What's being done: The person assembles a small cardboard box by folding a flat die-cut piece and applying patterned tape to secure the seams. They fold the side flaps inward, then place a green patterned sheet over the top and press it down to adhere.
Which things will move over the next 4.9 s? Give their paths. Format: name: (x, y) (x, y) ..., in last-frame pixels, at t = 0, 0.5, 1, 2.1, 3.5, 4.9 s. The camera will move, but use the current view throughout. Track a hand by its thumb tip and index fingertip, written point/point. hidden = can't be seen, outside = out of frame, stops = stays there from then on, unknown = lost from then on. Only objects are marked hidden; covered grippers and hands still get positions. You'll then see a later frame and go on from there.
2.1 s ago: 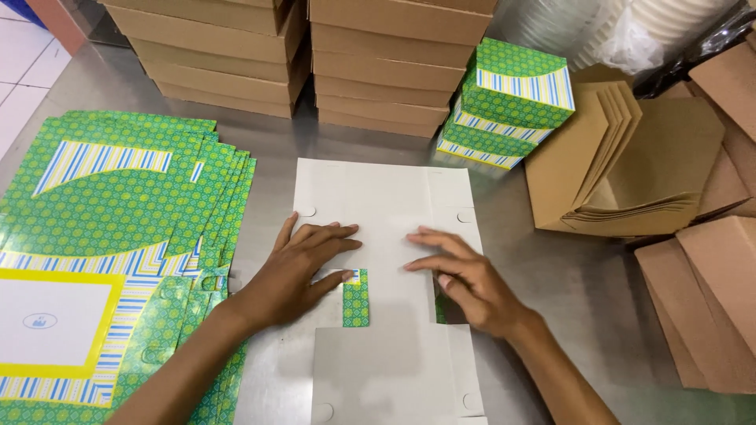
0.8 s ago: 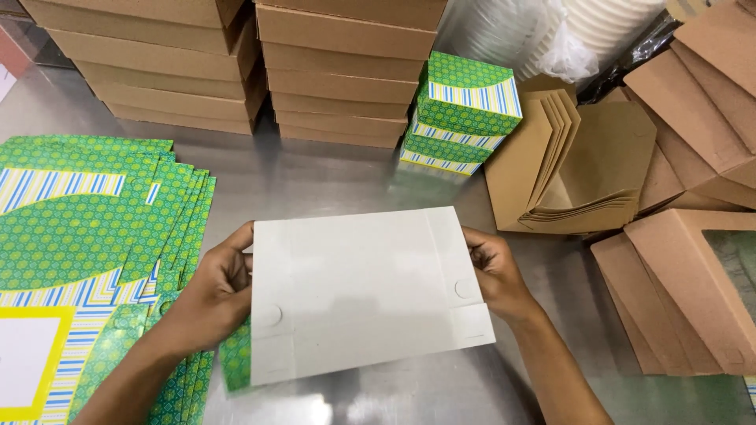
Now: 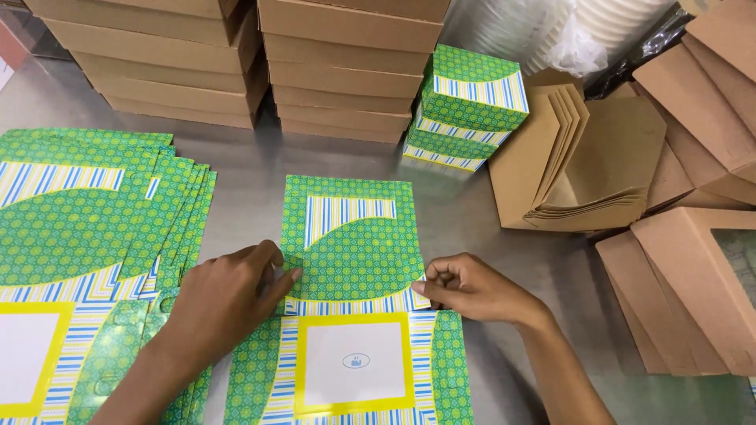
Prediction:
left hand: (298, 279)/(271, 278) (327, 288)/(320, 273) (377, 369)/(378, 287) (384, 384)/(394, 302) stops
right hand: (413, 287)/(431, 305) (414, 278)/(409, 275) (396, 287)/(397, 271) (399, 274)/(416, 256) (402, 311)/(394, 229) (400, 264)/(398, 227)

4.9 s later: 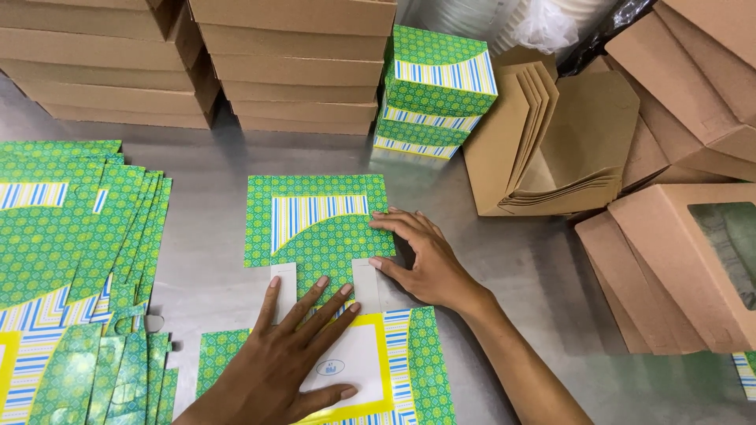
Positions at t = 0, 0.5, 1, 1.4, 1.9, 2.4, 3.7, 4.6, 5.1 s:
left hand: (357, 392)/(362, 307) (354, 389)/(359, 304) (272, 289)/(282, 243) (286, 291)/(281, 244) (275, 272)/(279, 235) (278, 313)/(283, 245) (276, 280)/(279, 246) (274, 289)/(280, 246) (278, 320)/(282, 248)
right hand: (372, 262)/(368, 224) (364, 315)/(353, 233) (309, 348)/(289, 291) (308, 346)/(290, 287) (308, 347)/(283, 298) stops

